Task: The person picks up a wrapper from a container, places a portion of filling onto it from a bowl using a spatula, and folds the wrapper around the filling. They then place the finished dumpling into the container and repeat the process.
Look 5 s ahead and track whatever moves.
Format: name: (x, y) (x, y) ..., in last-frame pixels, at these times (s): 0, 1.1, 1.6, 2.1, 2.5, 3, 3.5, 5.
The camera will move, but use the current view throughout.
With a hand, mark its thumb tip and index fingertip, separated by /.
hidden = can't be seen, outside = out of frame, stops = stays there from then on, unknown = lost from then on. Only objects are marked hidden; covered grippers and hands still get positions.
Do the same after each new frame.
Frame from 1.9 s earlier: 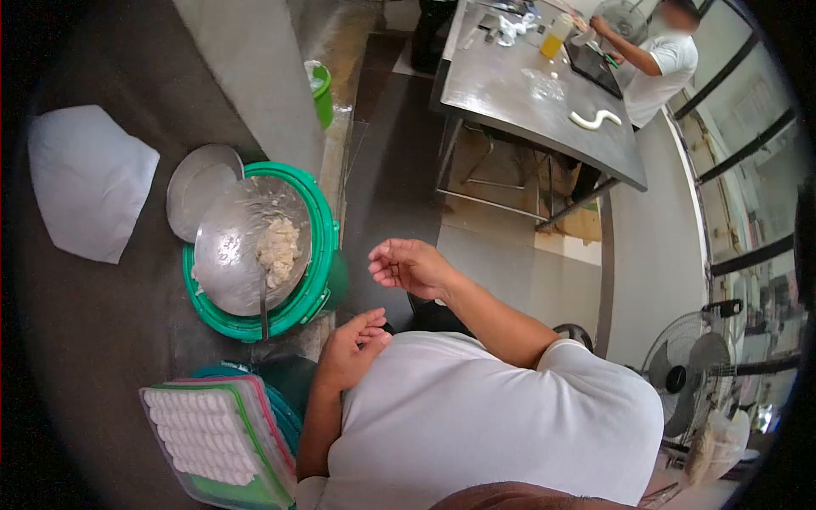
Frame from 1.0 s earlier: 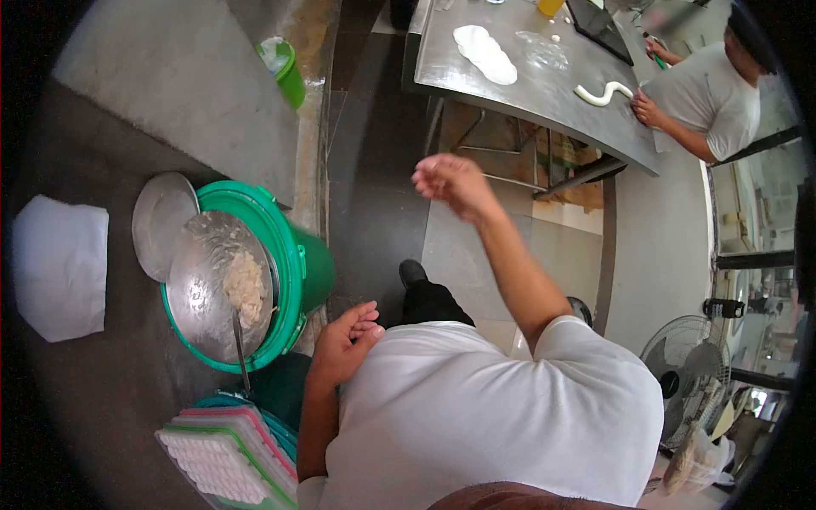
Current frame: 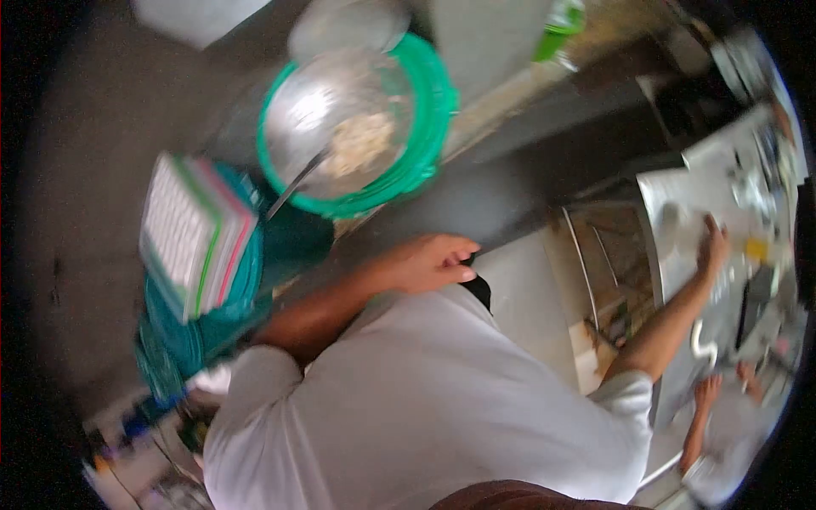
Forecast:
stack of white dumpling wrappers: (682, 235) (146, 300) (151, 299) (154, 292) (154, 288) (158, 285) (158, 271) (165, 230)
metal spatula: (297, 184) (297, 184) (297, 184) (297, 184) (297, 184) (297, 184) hidden (308, 162)
left hand: (469, 275)/(472, 246) (171, 280)/(174, 261) (168, 284)/(170, 266) (167, 280)/(170, 264) (164, 278)/(167, 262) (161, 280)/(165, 262) (155, 281)/(158, 259) (285, 199)/(288, 181)
right hand: (709, 213)/(714, 218) (164, 273)/(165, 259) (163, 268)/(164, 259) (160, 260)/(167, 252) (166, 266)/(171, 258) (164, 260)/(169, 249) (161, 232)/(164, 229) (356, 170)/(352, 172)

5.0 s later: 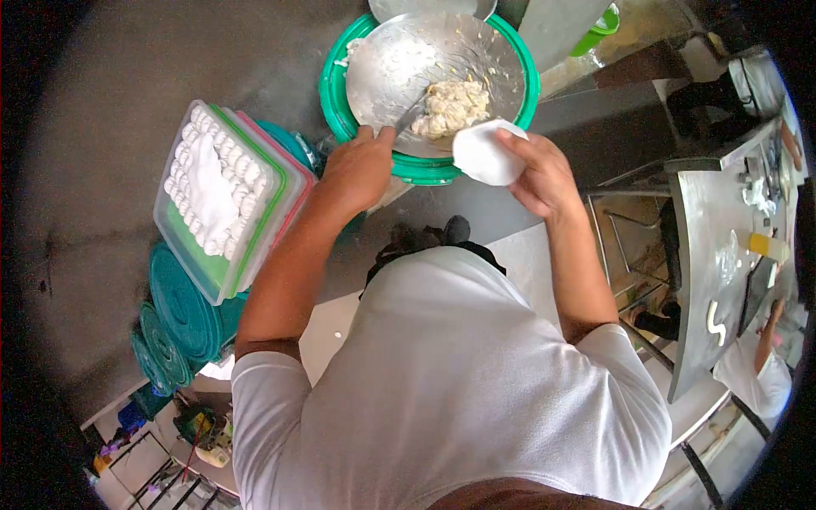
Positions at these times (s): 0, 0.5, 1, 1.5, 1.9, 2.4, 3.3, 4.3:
white dumpling wrapper: (488, 153) (515, 177) (494, 175) (485, 168) (486, 162) (487, 164) (500, 172) (506, 168)
metal spatula: (408, 117) (403, 122) (403, 140) (429, 152) (452, 170) (456, 175) (458, 169) (422, 162)
left hand: (384, 153)/(386, 135) (365, 145)/(379, 130) (364, 153)/(385, 138) (388, 162)/(409, 146) (399, 189)/(423, 173) (404, 197)/(423, 183) (400, 191)/(428, 170) (387, 162)/(401, 148)
right hand: (501, 130)/(485, 132) (543, 152)/(518, 152) (525, 147)/(499, 148) (516, 140)/(491, 139) (513, 136)/(491, 134) (515, 139)/(492, 137) (534, 146)/(503, 142) (536, 143)/(510, 143)

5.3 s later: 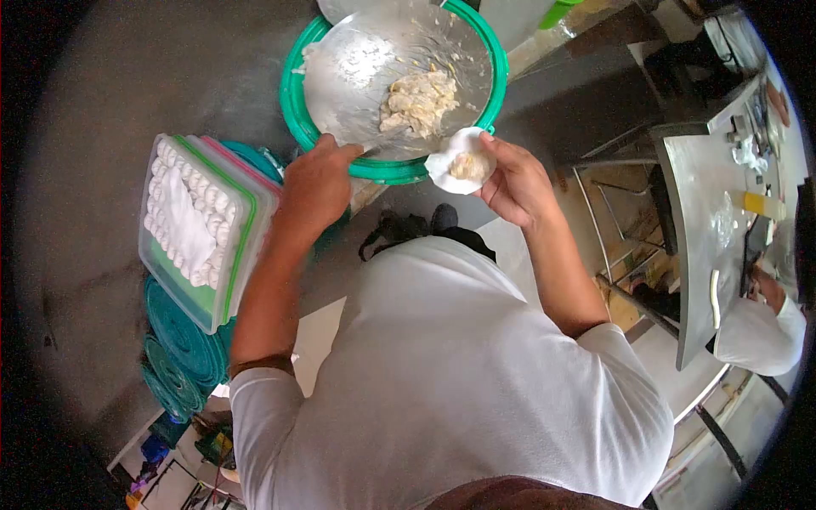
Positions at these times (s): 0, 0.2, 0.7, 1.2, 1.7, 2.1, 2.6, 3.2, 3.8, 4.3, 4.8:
white dumpling wrapper: (460, 162) (430, 147) (381, 157) (287, 236) (232, 313) (214, 345) (207, 353) (212, 346) (244, 320) (255, 306) (220, 331)
metal spatula: (376, 145) (319, 170) stops
left hand: (344, 161)/(351, 147) (405, 139)/(410, 125) (366, 191)/(371, 145) (319, 239)/(285, 202) (256, 322)/(221, 286) (236, 353)/(203, 332) (221, 362)/(194, 343) (224, 356)/(198, 338) (254, 327)/(225, 310) (252, 311)/(228, 298) (211, 330)/(201, 317)
right hand: (488, 128)/(463, 133) (459, 124)/(434, 118) (418, 182)/(401, 128) (340, 243)/(327, 177) (260, 310)/(240, 299) (215, 347)/(204, 338) (214, 358)/(203, 353) (222, 350)/(206, 344) (251, 317)/(236, 302) (265, 305)/(249, 294) (222, 332)/(208, 323)

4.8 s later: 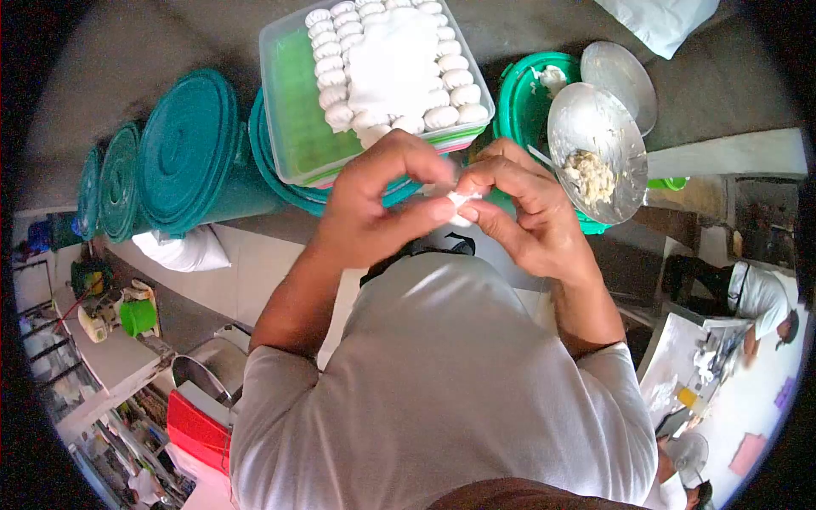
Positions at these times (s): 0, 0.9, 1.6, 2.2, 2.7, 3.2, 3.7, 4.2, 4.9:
white dumpling wrapper: (460, 207) (326, 148) (272, 149) (338, 133) (344, 126) (340, 132) stops
left hand: (448, 195)/(450, 171) (321, 159)/(317, 122) (268, 159)/(258, 129) (334, 138)/(334, 111) (348, 134)/(323, 110) (314, 124)/(296, 115) (300, 130)/(287, 125) (301, 129)/(291, 122) (300, 124)/(292, 118)
right hand: (466, 211)/(463, 187) (338, 123)/(363, 134) (340, 109)/(306, 59) (355, 94)/(352, 39) (433, 32)/(445, 11) (389, 46)/(403, 32) (386, 46)/(394, 34) (386, 42)/(391, 33) (383, 40)/(387, 32)

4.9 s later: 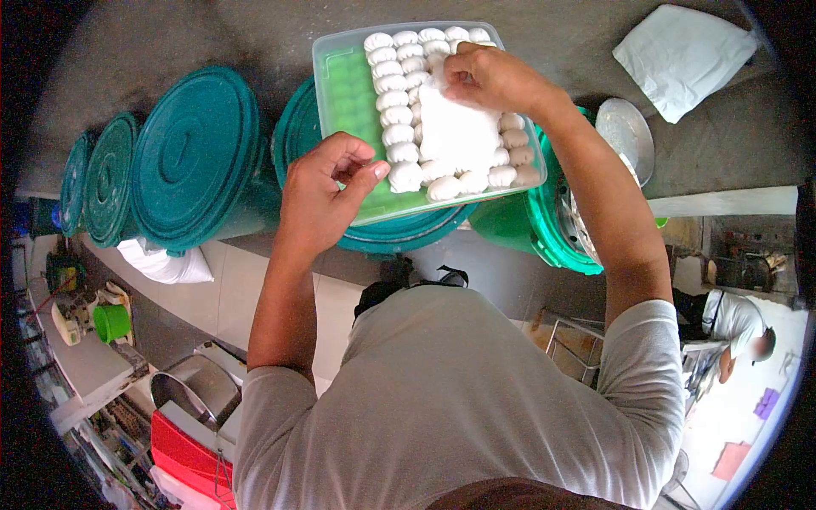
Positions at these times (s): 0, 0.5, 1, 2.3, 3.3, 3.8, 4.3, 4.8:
white dumpling wrapper: hidden (441, 85) (472, 68) (620, 246) (601, 293) (607, 281) stops
metal spatula: hidden hidden hidden hidden (603, 240) (615, 265) (611, 249) (629, 284)
left hand: (378, 166)/(368, 158) (380, 163)/(372, 156) (374, 162)/(366, 155) (625, 246)/(628, 223) (590, 237)/(596, 232) (598, 260)/(600, 256) (604, 243)/(606, 239) (615, 273)/(617, 270)
right hand: (456, 88)/(460, 80) (456, 81)/(464, 69) (480, 62)/(478, 61) (650, 251)/(617, 215) (622, 288)/(608, 280) (628, 278)/(615, 267) stops

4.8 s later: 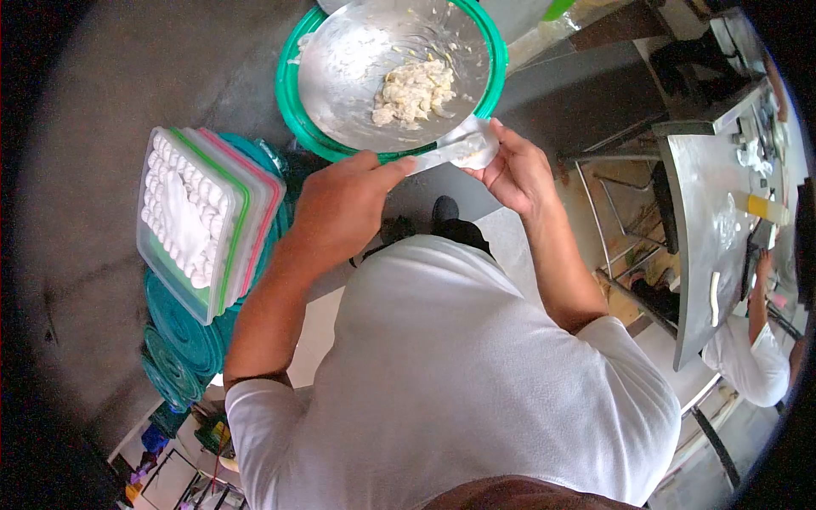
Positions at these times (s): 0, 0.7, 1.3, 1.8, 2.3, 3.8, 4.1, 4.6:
white dumpling wrapper: (471, 144) (475, 147) (472, 153) (464, 147) (470, 151) (330, 238) (262, 313) (230, 356)
metal spatula: (436, 156) (422, 160) (366, 139) (430, 163) (437, 162) (333, 164) stops
left hand: (377, 177)/(400, 155) (367, 180)/(385, 164) (336, 153)/(350, 143) (387, 191)/(402, 170) (374, 180)/(394, 162) (344, 279)/(336, 219) (293, 340)/(274, 285) (244, 368)/(233, 339)
right hand: (497, 117)/(471, 117) (502, 123)/(474, 121) (499, 127)/(472, 129) (493, 120)/(465, 120) (502, 124)/(470, 123) (359, 262)/(340, 220) (285, 344)/(268, 309) (252, 373)/(231, 336)

